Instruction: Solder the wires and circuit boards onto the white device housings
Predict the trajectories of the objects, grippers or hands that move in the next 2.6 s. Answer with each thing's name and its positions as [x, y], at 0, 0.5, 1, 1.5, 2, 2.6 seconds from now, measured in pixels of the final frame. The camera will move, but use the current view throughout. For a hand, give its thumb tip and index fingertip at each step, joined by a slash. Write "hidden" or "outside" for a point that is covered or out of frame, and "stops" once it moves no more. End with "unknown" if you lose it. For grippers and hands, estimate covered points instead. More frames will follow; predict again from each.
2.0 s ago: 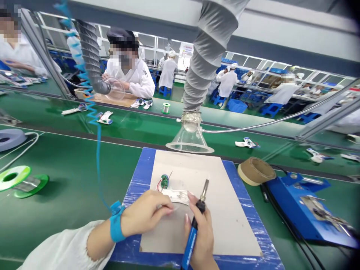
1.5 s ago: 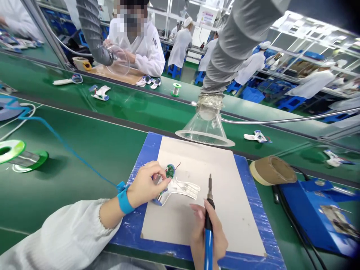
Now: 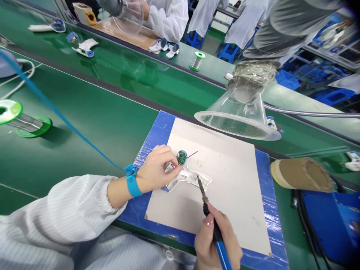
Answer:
blue soldering iron: [213, 224] [210, 222] [213, 219] [205, 206] [202, 201] [206, 201]
strand of solder wire: [188, 170] [189, 170] [188, 154] hidden hidden hidden
left hand: [180, 164]/[175, 169] [182, 165]/[177, 169] [178, 156]/[174, 159] [193, 161]/[193, 162] [184, 150]/[182, 153] [179, 143]/[168, 143]
right hand: [209, 217]/[209, 208] [206, 213]/[207, 203] [209, 210]/[211, 201] [199, 194]/[205, 181] stops

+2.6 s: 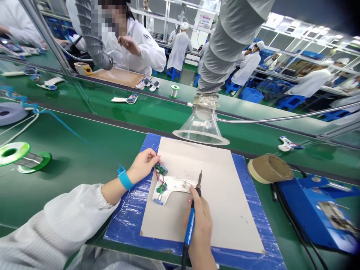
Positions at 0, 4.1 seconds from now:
blue soldering iron: [194, 206] [166, 209]
white device housing with circuit board: [171, 184] [149, 171]
left hand: [164, 157]/[156, 159] [147, 191]/[153, 195]
right hand: [189, 202]/[191, 186] [157, 203]/[160, 196]

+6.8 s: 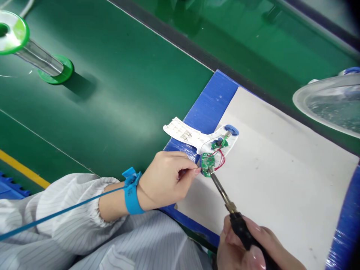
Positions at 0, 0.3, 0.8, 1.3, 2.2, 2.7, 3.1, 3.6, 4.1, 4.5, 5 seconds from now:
blue soldering iron: hidden [273, 243] [283, 250] [219, 154] [257, 196] [270, 212] [273, 215] [286, 260] [270, 269] [264, 261] [266, 262]
white device housing with circuit board: [204, 141] [205, 142] [204, 138] [206, 125] [225, 187] [235, 190] [228, 183] [227, 176] stops
left hand: [195, 169]/[199, 178] [195, 168]/[197, 177] [191, 157]/[185, 161] [191, 130]/[183, 131] [254, 183]/[241, 183] [224, 194]/[226, 207] [230, 174]/[232, 180] [230, 173]/[226, 179] [226, 170]/[224, 177] stops

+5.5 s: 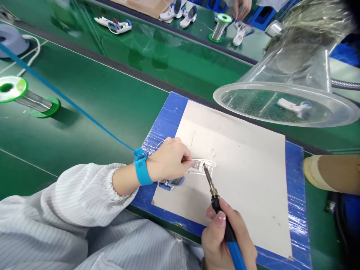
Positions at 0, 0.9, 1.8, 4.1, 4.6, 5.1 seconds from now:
blue soldering iron: [223, 221] [220, 219] [218, 217] hidden hidden [230, 202]
white device housing with circuit board: [295, 108] [295, 108] [295, 108] hidden [188, 97] [197, 186]
right hand: [219, 212]/[221, 202] [212, 207]/[217, 197] [210, 206]/[215, 196] unknown

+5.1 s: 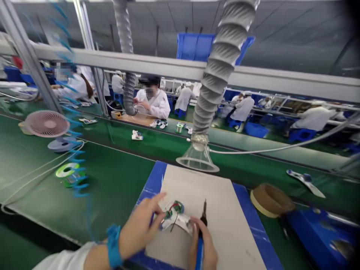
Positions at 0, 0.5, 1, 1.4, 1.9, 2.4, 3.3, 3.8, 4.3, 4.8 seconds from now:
blue soldering iron: [202, 232] [203, 240] [209, 232] [206, 239] [212, 244] [203, 248] [203, 250] [205, 247] [202, 245] [206, 241]
white device housing with circuit board: [177, 218] [179, 220] [183, 212] stops
strand of solder wire: hidden [158, 188] [174, 201] [183, 222] [180, 202] [181, 204] [181, 204] [183, 202] [183, 202] [181, 184]
left hand: [161, 217]/[166, 197] [156, 206]/[161, 197] [168, 202]/[175, 207] [178, 217]/[179, 223] [174, 201]/[171, 207] [176, 202]/[173, 209] [177, 203]/[174, 211] [178, 201]/[175, 208] [179, 202]/[175, 209] [174, 192]/[181, 191]
right hand: [193, 228]/[193, 220] [189, 233]/[199, 219] [196, 221]/[204, 209] [193, 235]/[197, 232] [209, 243]/[209, 232] [203, 246]/[198, 237] [202, 247]/[198, 238] [203, 245]/[200, 234] [201, 242]/[198, 232] [201, 238]/[202, 226]

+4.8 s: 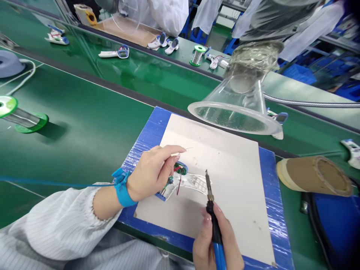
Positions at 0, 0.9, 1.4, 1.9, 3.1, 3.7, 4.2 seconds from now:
blue soldering iron: [214, 223] [199, 205] [205, 212] [215, 230] [218, 222] [218, 219] [213, 212]
left hand: [176, 159]/[187, 158] [170, 166]/[164, 168] [187, 172]/[187, 177] [188, 174]/[188, 179] [185, 160]/[181, 162] [182, 158]/[179, 158] [189, 170]/[187, 172]
right hand: [206, 214]/[212, 204] [193, 202]/[198, 184] [196, 201]/[204, 186] [209, 224]/[213, 213] [208, 210]/[219, 200] [206, 206]/[219, 195] [204, 201]/[210, 188]

